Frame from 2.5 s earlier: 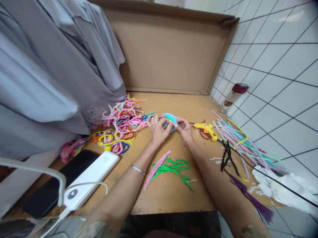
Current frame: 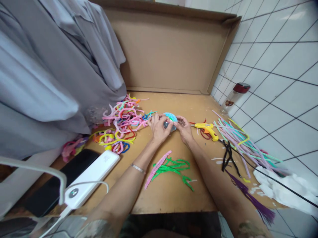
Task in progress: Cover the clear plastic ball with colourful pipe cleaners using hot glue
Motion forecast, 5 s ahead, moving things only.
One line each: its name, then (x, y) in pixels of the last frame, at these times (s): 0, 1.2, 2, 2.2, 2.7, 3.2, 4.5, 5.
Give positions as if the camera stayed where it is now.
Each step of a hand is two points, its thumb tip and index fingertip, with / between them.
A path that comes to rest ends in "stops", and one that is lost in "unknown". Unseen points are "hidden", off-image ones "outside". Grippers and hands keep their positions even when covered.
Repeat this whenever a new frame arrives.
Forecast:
left hand: (172, 122)/(169, 123) (169, 121)/(167, 119) (167, 120)/(164, 116) (168, 120)/(163, 114) (168, 120)/(166, 118) (166, 119)/(166, 117) (169, 122)/(163, 121) (170, 122)/(167, 118)
right hand: (173, 123)/(176, 118) (174, 124)/(175, 118) (172, 125)/(174, 118) (172, 125)/(174, 118) (176, 126)/(177, 119) (178, 124)/(178, 118) (177, 126)/(180, 124) (176, 126)/(179, 125)

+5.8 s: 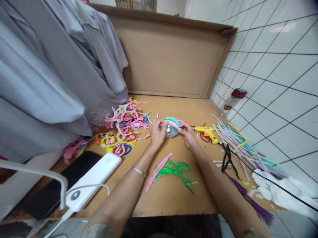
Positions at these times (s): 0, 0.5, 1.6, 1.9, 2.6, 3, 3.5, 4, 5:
left hand: (167, 122)/(165, 125) (164, 121)/(163, 125) (158, 126)/(163, 127) (159, 126)/(164, 127) (159, 125)/(165, 125) (161, 124)/(162, 122) (158, 121)/(161, 122) (162, 124)/(162, 125) (160, 123)/(163, 126)

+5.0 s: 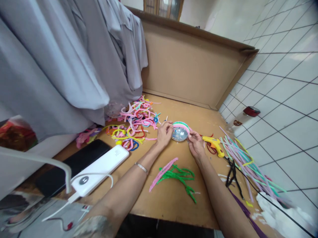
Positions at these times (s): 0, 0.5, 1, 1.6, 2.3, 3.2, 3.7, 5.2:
left hand: (171, 127)/(173, 129) (173, 126)/(174, 128) (172, 126)/(173, 129) (171, 126)/(173, 129) (169, 128)/(175, 129) (175, 129)/(174, 124) (173, 128)/(174, 125) (179, 133)/(176, 125)

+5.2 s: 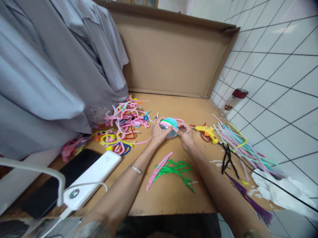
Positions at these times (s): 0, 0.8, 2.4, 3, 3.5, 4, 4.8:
left hand: (170, 127)/(166, 119) (170, 127)/(166, 119) (168, 123)/(167, 125) (170, 125)/(172, 123) (169, 124)/(169, 126) (169, 124)/(170, 126) (166, 122)/(166, 125)

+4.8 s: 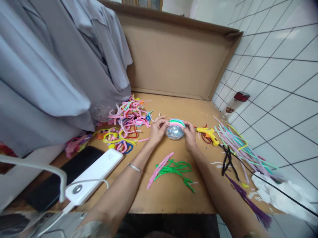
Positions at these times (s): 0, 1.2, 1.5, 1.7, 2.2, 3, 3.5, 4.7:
clear plastic ball with blue and green pipe cleaners: (175, 130) (176, 129) (176, 130) (177, 130) (178, 130) (181, 131) stops
left hand: (169, 122)/(168, 125) (170, 124)/(169, 126) (170, 124)/(169, 127) (170, 125)/(170, 127) (173, 125)/(172, 128) (172, 124)/(172, 127) (176, 127)/(174, 131) (176, 128)/(177, 129)

